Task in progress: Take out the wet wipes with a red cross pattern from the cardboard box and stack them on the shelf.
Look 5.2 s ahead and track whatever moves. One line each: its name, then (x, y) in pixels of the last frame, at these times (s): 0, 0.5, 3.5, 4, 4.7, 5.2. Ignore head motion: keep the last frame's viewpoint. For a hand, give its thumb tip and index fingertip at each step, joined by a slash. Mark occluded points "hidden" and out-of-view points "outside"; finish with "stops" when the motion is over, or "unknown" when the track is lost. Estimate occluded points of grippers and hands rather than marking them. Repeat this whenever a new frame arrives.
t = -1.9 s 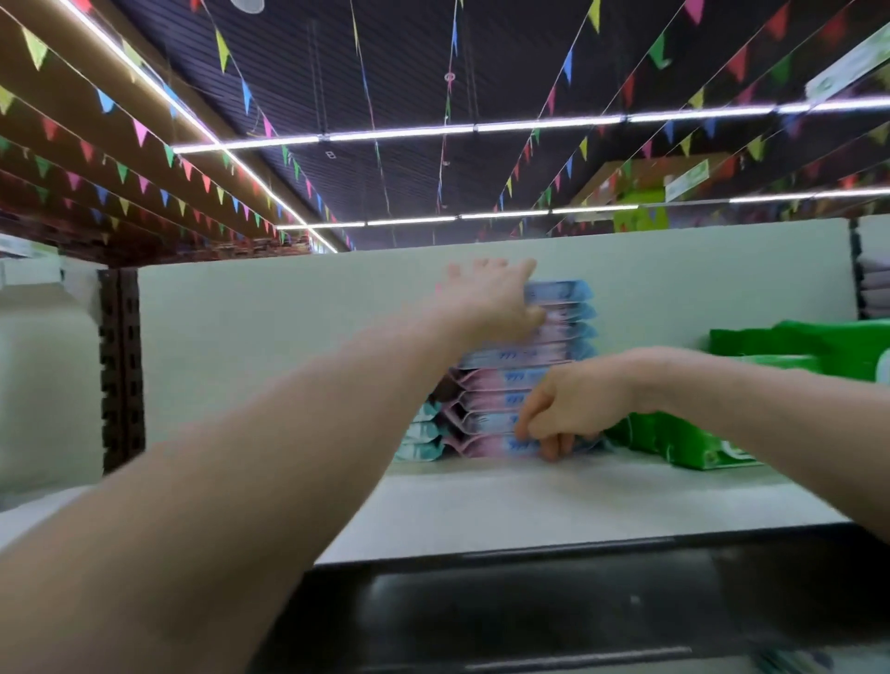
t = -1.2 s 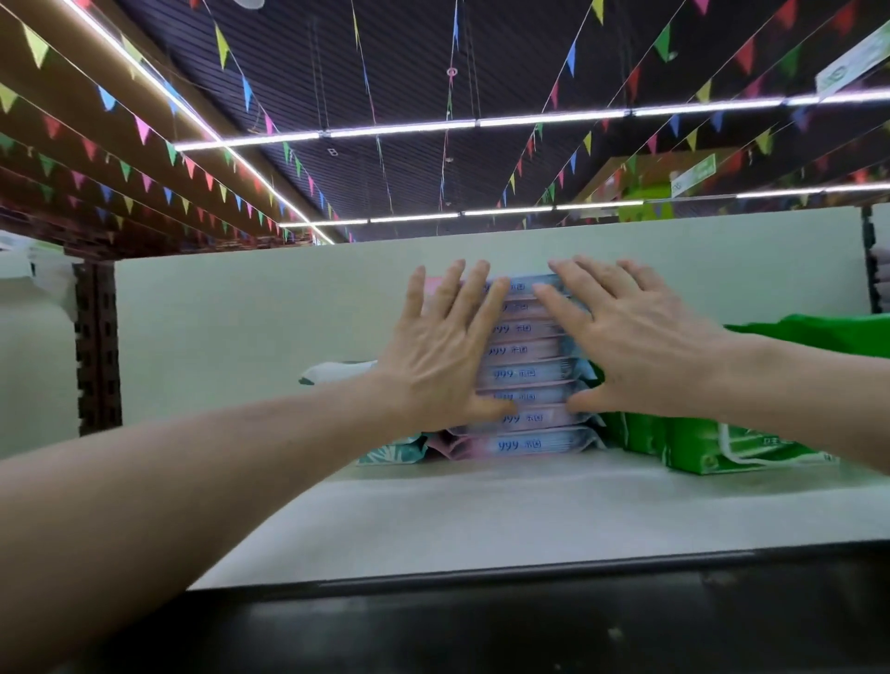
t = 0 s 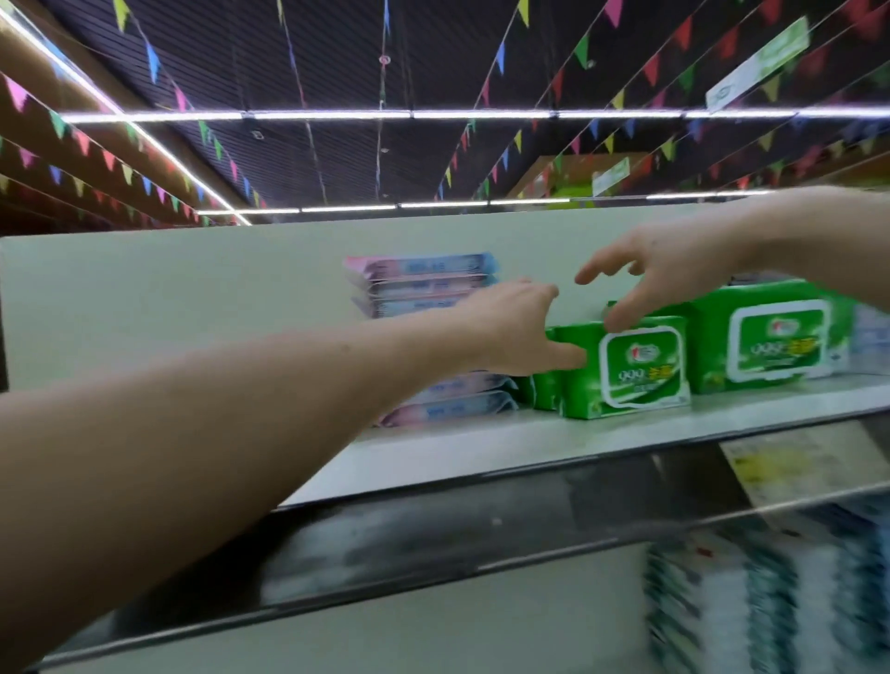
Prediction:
small green wet wipes pack: (626, 368) (637, 373) (607, 385) (607, 385) (629, 374) (630, 373)
stack of pink and blue wipes: (431, 313) (431, 313) (431, 313) (443, 339) (439, 296) (439, 296)
left hand: (586, 350)/(557, 282) (611, 372)/(590, 335) (323, 306)/(289, 305) (395, 309)/(365, 305) (649, 344)/(595, 288) (695, 318)/(650, 263)
right hand: (600, 328)/(568, 275) (642, 383)/(608, 338) (394, 351)/(359, 346) (453, 342)/(415, 345) (638, 362)/(601, 310) (751, 296)/(700, 255)

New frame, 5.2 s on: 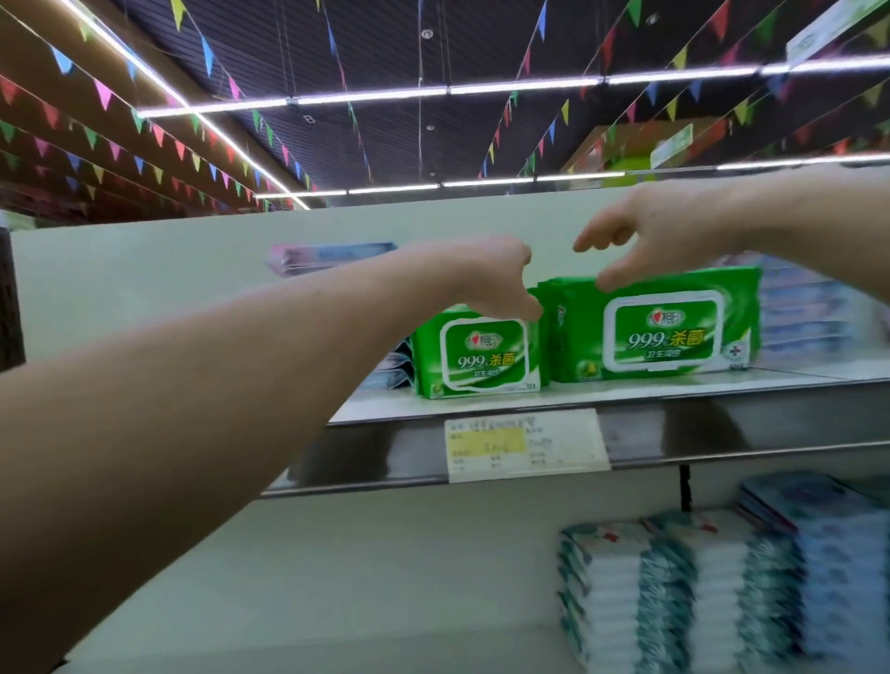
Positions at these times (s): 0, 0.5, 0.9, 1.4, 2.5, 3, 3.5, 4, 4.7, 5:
large green wet wipes pack: (656, 328) (667, 327) (659, 324) (648, 325) (657, 332) (653, 331) (722, 333) stops
stack of pink and blue wipes: (800, 313) (800, 313) (800, 313) (800, 313) (800, 313) (800, 313) (800, 313) (795, 285) stops
left hand: (543, 306)/(526, 252) (648, 324)/(612, 253) (621, 321)/(591, 275) (618, 333)/(588, 308) (687, 337)/(674, 248) (694, 319)/(672, 255) (806, 244)/(799, 173) (784, 266)/(794, 197) (771, 284)/(770, 195) (774, 283)/(765, 196)
right hand: (590, 286)/(564, 245) (715, 319)/(682, 262) (700, 323)/(674, 280) (680, 344)/(635, 304) (710, 277)/(714, 288) (700, 241)/(689, 284) (884, 262)/(844, 263) (805, 320)/(758, 322) (827, 345)/(841, 334) (852, 305)/(828, 300)

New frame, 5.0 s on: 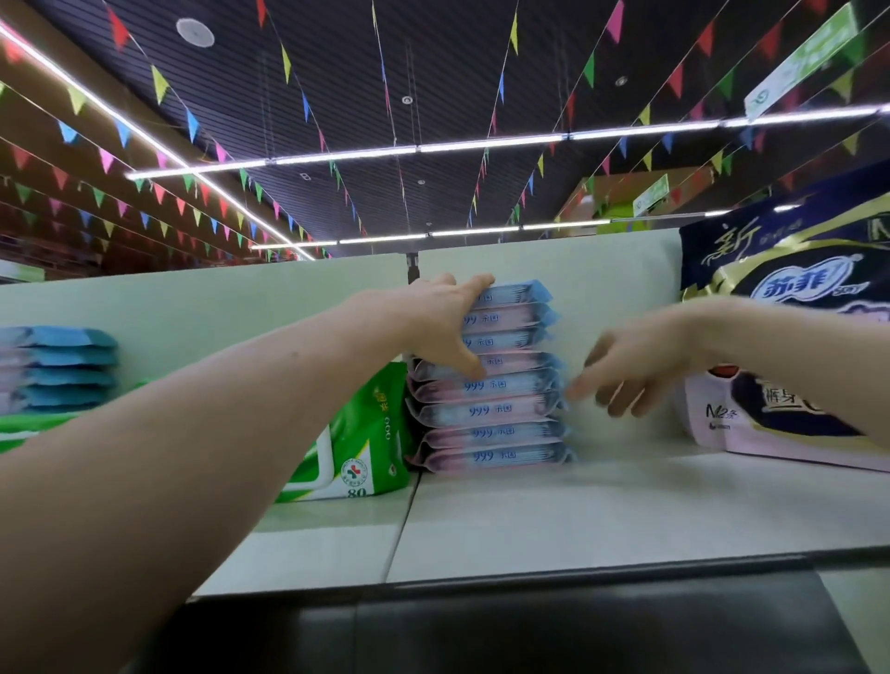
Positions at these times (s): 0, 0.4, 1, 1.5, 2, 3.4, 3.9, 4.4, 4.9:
left hand: (484, 374)/(491, 268) (493, 375)/(490, 265) (476, 376)/(458, 271) (420, 389)/(383, 270) (193, 565)/(204, 349) outside outside outside outside/(334, 665)
right hand: (560, 406)/(579, 390) (492, 318)/(519, 308) (508, 402)/(458, 305) (418, 414)/(382, 292) (194, 671)/(196, 363) outside outside outside outside

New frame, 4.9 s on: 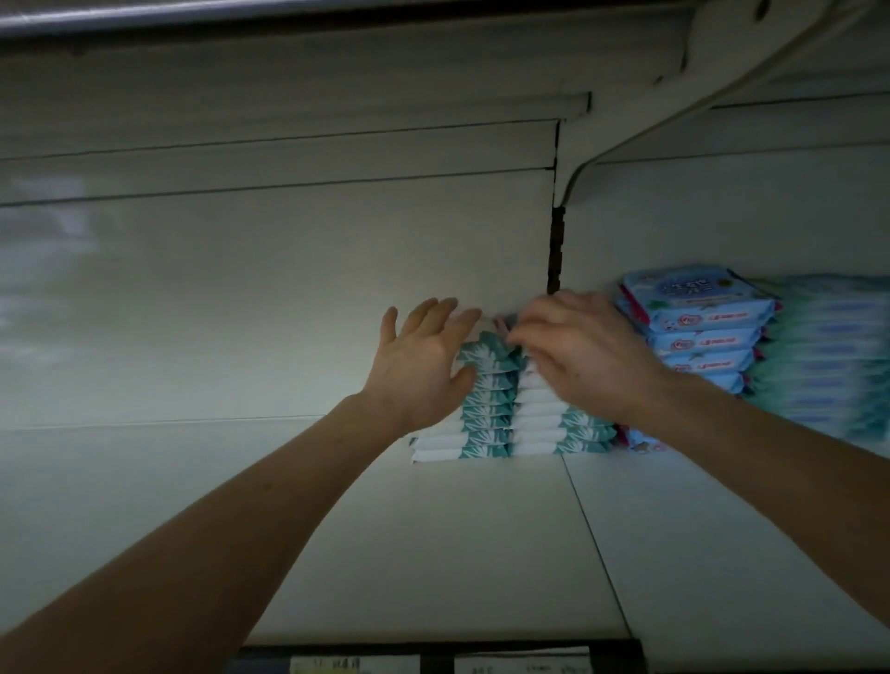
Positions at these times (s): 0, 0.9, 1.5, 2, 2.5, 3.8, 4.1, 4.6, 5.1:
left hand: (472, 358)/(474, 296) (562, 366)/(581, 306) (554, 361)/(557, 306) (652, 346)/(652, 274) (706, 339)/(690, 277) (701, 349)/(705, 268) (773, 337)/(762, 249) (819, 330)/(826, 271) (824, 326)/(788, 285)
right hand: (543, 358)/(519, 345) (565, 447)/(563, 452) (579, 362)/(572, 367) (716, 331)/(689, 318) (716, 323)/(704, 280) (682, 435)/(666, 448) (765, 416)/(743, 419) (811, 425)/(784, 430) (882, 333)/(875, 314)

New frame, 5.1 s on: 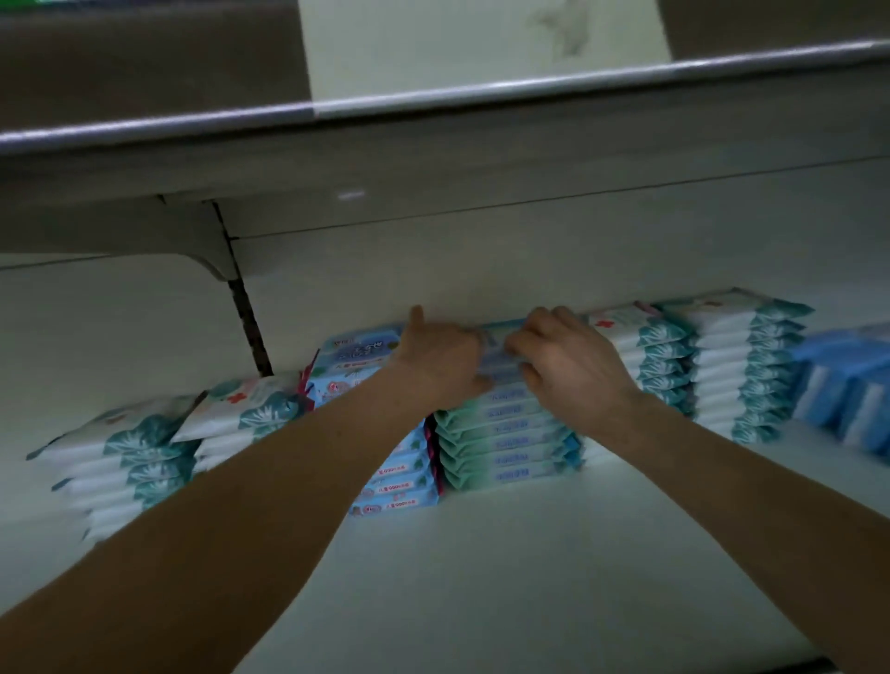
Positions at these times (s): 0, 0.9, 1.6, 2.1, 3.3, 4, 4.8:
stack of white red-cross wipes: (734, 366) (734, 366) (734, 366) (734, 366) (741, 368) (725, 384) (722, 371)
left hand: (493, 376)/(479, 335) (637, 338)/(620, 302) (638, 345)/(629, 304) (632, 369)/(630, 302) (746, 346)/(763, 281) (778, 353)/(763, 307) (657, 377)/(606, 297)
right hand: (540, 378)/(528, 361) (671, 328)/(686, 335) (605, 440)/(629, 465) (637, 422)/(613, 416) (716, 411)/(715, 430) (750, 328)/(711, 358) (739, 291)/(699, 343)

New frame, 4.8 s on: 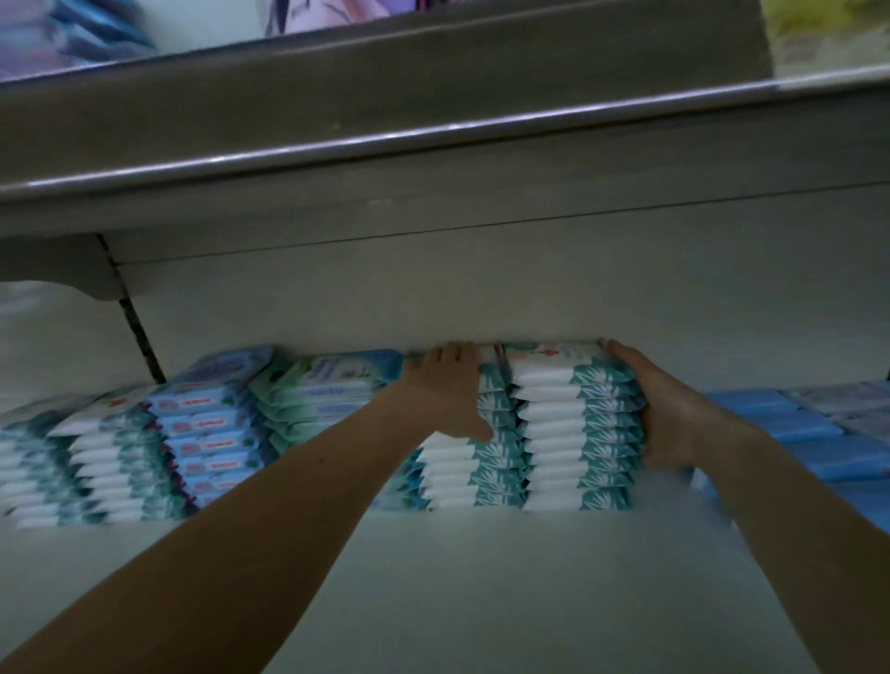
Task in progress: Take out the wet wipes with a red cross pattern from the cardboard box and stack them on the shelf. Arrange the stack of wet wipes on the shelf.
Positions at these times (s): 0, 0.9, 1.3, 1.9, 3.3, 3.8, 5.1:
stack of white red-cross wipes: (577, 427) (574, 441) (581, 447) (587, 445) (580, 416) (580, 416) hidden
left hand: (497, 426)/(471, 335) (454, 427)/(438, 348) (445, 427)/(424, 333) (580, 400)/(567, 349) (403, 412)/(370, 349) (158, 539)/(128, 450) unknown
right hand: (600, 341)/(566, 393) (520, 353)/(518, 352) (479, 406)/(478, 346) (575, 401)/(575, 348) (437, 400)/(423, 359) (162, 501)/(180, 469) unknown

